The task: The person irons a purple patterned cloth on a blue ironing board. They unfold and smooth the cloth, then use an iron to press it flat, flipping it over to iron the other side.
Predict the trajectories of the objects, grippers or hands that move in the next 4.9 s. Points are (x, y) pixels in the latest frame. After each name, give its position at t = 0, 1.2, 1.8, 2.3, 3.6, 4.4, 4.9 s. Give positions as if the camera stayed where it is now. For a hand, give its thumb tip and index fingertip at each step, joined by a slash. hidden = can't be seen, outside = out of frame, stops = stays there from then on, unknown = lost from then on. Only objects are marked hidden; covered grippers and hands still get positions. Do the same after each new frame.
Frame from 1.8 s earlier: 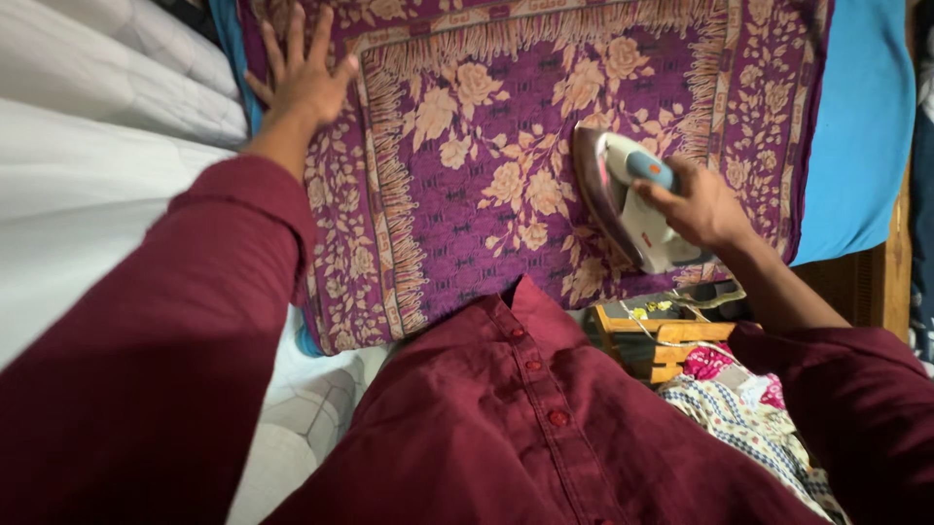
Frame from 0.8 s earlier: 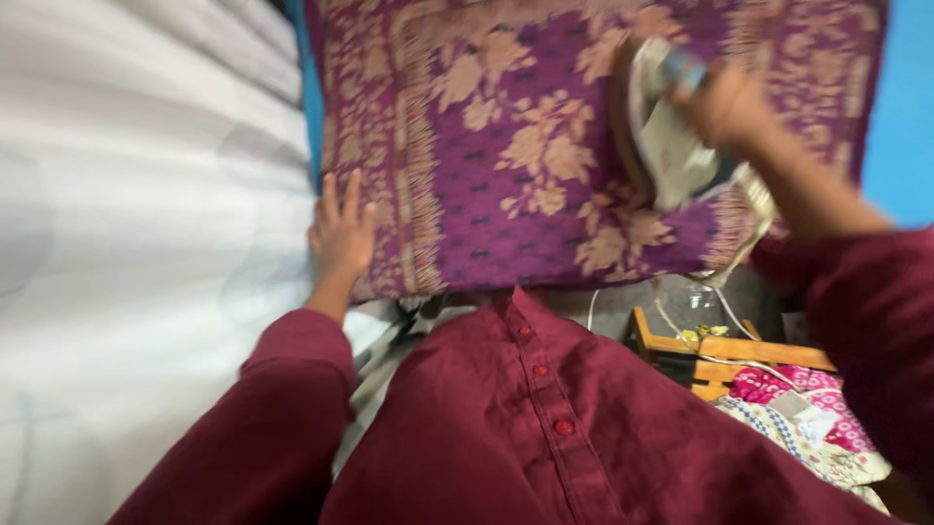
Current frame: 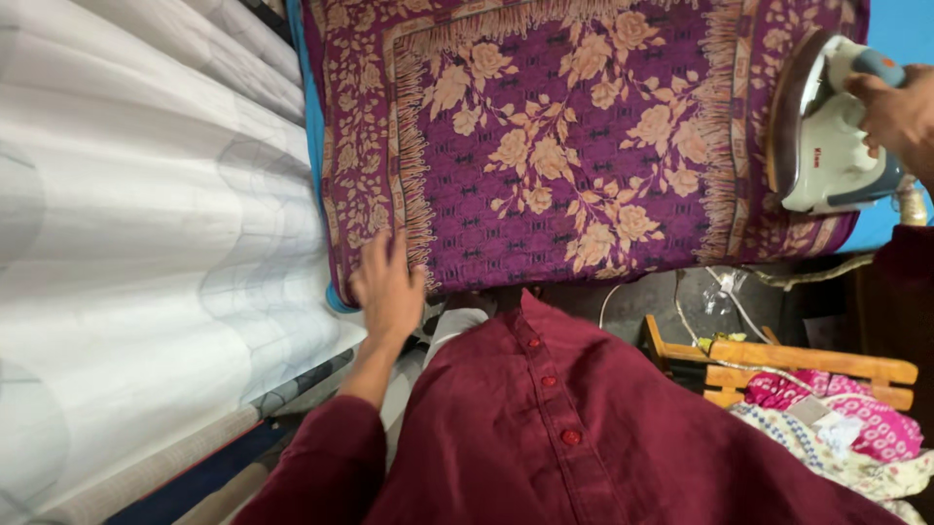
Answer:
white iron with blue-grey handle: (835, 125) (633, 168) (624, 145) (600, 159) (570, 181) (526, 188) (517, 206)
left hand: (426, 268)/(405, 228) (381, 271)/(330, 212) (388, 230)/(348, 215) (333, 232)/(320, 237) (347, 226)/(323, 233) (330, 229)/(319, 224) (323, 226)/(317, 223)
right hand: (835, 102)/(862, 97) (634, 163)/(637, 135) (618, 138)/(633, 117) (586, 138)/(612, 128) (565, 176)/(582, 152) (517, 176)/(535, 154) (500, 216)/(506, 188)

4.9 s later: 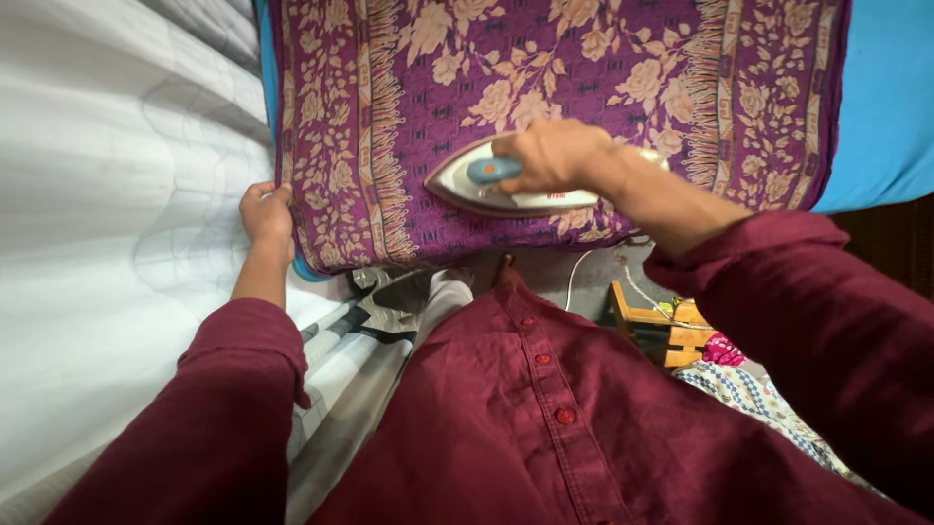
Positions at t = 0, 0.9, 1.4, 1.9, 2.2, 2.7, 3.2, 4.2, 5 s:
white iron with blue-grey handle: (514, 176) (540, 172) (544, 63) (491, 180) (467, 128) (454, 175) (421, 115) (362, 139) (366, 149)
left hand: (289, 187)/(281, 184) (334, 119)/(326, 124) (318, 64)/(313, 59) (313, 64)/(298, 58) (318, 62)/(310, 48) (315, 63)/(308, 57) (305, 104)/(308, 82) (317, 237)/(317, 223) (290, 205)/(304, 200)
right hand: (496, 187)/(501, 156) (540, 177)/(545, 146) (533, 40)/(552, 15) (485, 185)/(504, 163) (455, 113)/(478, 93) (446, 190)/(454, 163) (407, 96)/(423, 61) (345, 132)/(358, 94) (346, 136)/(368, 105)

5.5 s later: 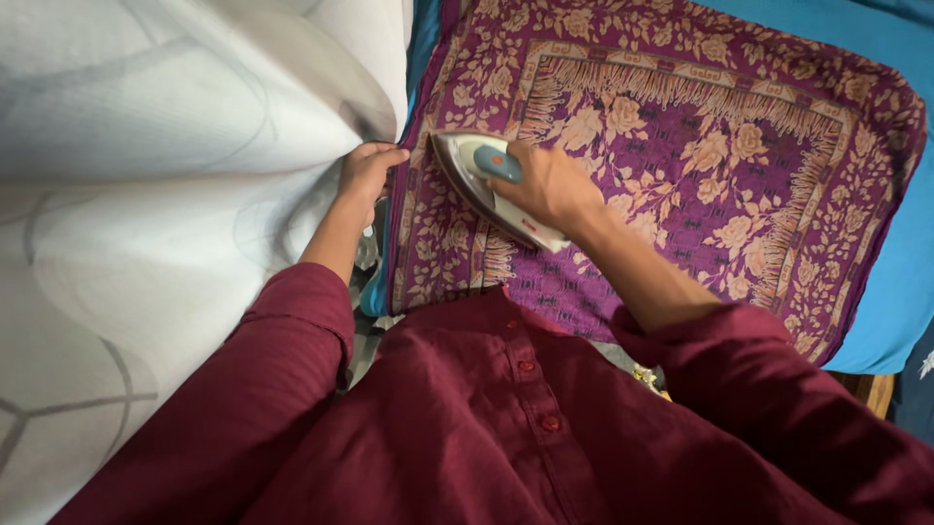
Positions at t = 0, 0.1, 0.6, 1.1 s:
white iron with blue-grey handle: (495, 187) (495, 192) (551, 189) (646, 260)
left hand: (406, 154)/(404, 153) (406, 157)/(399, 154) (421, 161)/(414, 153) (444, 173)/(427, 164)
right hand: (491, 176)/(507, 153) (492, 182)/(510, 158) (534, 180)/(555, 167) (645, 261)/(667, 250)

